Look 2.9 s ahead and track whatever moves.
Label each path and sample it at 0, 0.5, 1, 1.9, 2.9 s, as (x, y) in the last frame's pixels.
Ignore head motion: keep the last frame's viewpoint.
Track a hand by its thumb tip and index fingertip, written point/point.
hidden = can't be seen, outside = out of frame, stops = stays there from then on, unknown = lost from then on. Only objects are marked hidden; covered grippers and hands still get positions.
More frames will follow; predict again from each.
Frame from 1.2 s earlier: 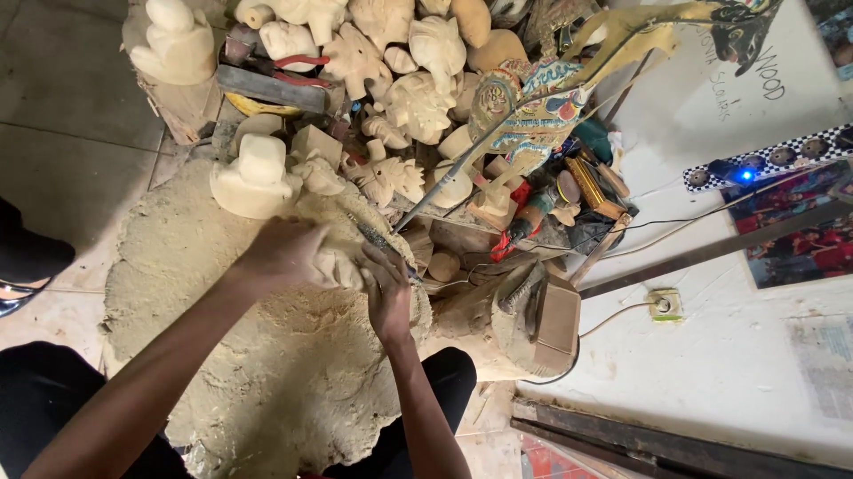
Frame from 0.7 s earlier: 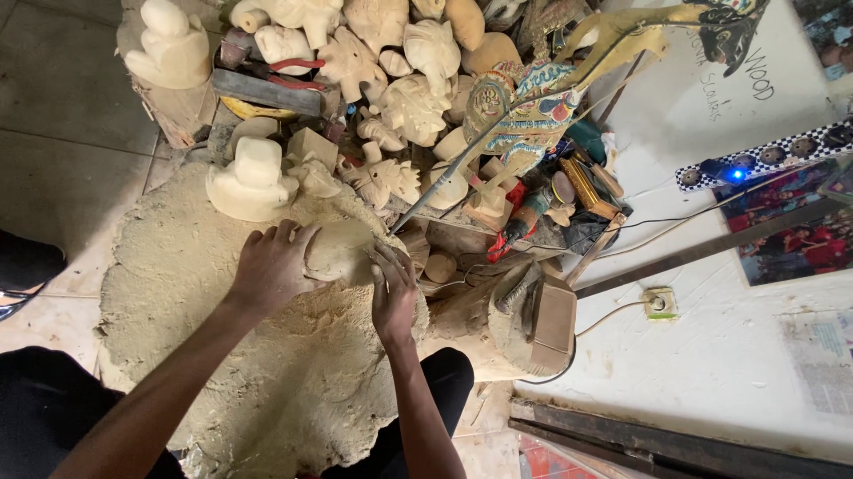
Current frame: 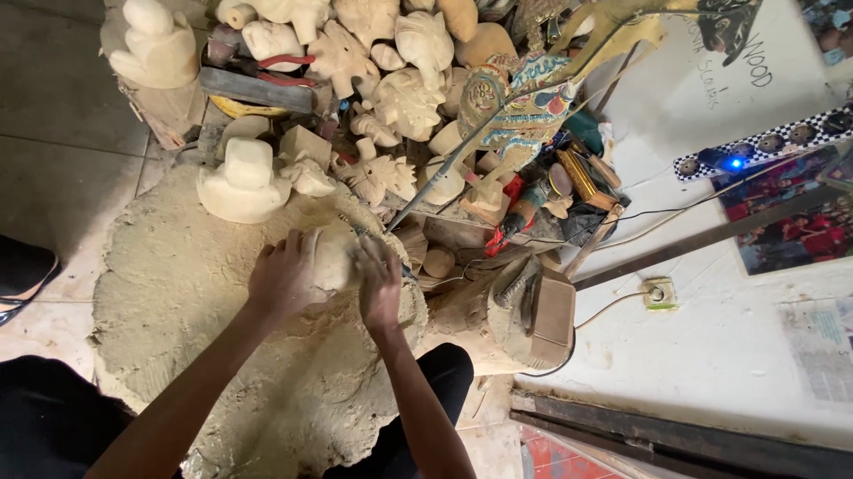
left hand: (317, 279)/(314, 228) (319, 277)/(313, 230) (327, 279)/(314, 232) (327, 292)/(314, 228) (330, 291)/(310, 228)
right hand: (356, 259)/(349, 245) (330, 250)/(331, 249) (324, 273)/(319, 262) (386, 265)/(394, 246) (384, 276)/(401, 244)

